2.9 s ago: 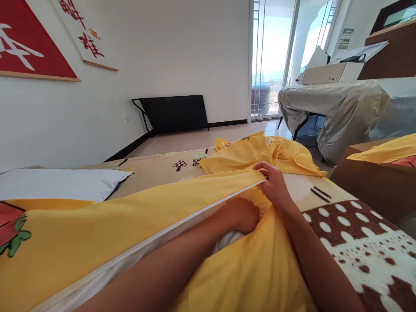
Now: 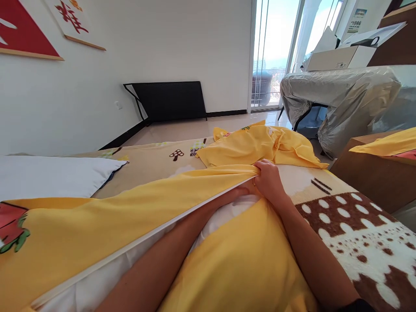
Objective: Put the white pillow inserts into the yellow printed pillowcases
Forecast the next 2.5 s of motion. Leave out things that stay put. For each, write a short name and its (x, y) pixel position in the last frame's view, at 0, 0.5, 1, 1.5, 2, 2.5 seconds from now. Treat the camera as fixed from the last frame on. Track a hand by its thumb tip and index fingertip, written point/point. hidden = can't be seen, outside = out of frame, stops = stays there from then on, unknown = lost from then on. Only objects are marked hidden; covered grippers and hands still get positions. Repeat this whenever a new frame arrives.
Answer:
white pillow insert: hidden (136, 263) (132, 263) (127, 269) (127, 269) hidden
right hand: (260, 177)/(250, 172) (256, 177)/(247, 174) (256, 176)/(245, 170) (257, 179)/(244, 170) (250, 180)/(246, 180) (253, 181)/(242, 173)

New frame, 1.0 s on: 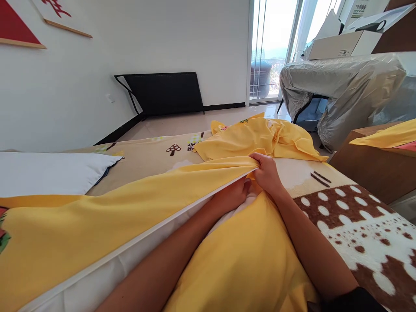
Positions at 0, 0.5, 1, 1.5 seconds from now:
right hand: (254, 171)/(243, 164) (256, 174)/(243, 164) (248, 174)/(244, 175) (252, 175)/(240, 167)

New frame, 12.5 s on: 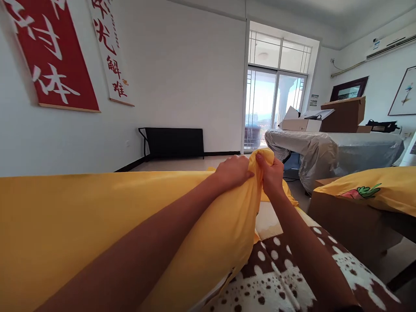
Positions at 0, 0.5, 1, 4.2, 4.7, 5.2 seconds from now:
yellow printed pillowcase: (130, 225) (174, 233) (174, 217) (133, 235) (136, 204) (143, 247)
white pillow insert: (211, 295) (197, 279) (184, 269) (165, 285) (145, 263) (176, 289)
left hand: (253, 172)/(245, 172) (234, 151)/(229, 153) (226, 130)/(206, 136) unknown
right hand: (258, 155)/(259, 158) (241, 204)/(242, 212) (241, 212)/(238, 213) (210, 289)/(207, 281) (221, 235)/(215, 241) (213, 291)/(217, 292)

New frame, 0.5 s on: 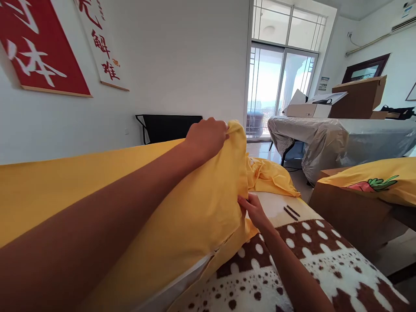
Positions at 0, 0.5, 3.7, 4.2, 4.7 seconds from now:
yellow printed pillowcase: (153, 234) (151, 216) (107, 234) (96, 203) (112, 252)
white pillow insert: (179, 288) (160, 279) (147, 288) (109, 274) (153, 299)
left hand: (228, 137)/(222, 140) (215, 109)/(192, 117) unknown
right hand: (236, 198)/(237, 206) (235, 207)/(233, 207) (198, 291)/(196, 281) (210, 236)/(203, 241) (201, 292)/(207, 292)

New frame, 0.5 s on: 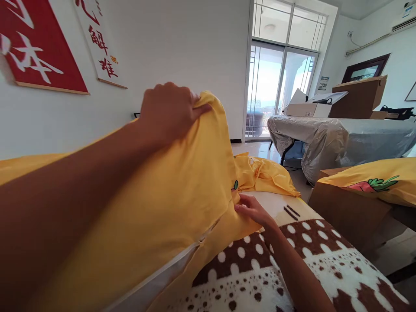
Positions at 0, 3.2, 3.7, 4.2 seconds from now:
yellow printed pillowcase: (150, 217) (104, 235) (93, 203) (109, 254)
white pillow insert: (159, 282) (145, 290) (106, 277) (152, 302)
right hand: (236, 207)/(233, 207) (198, 293)/(196, 282) (210, 237)/(203, 242) (201, 294)/(207, 293)

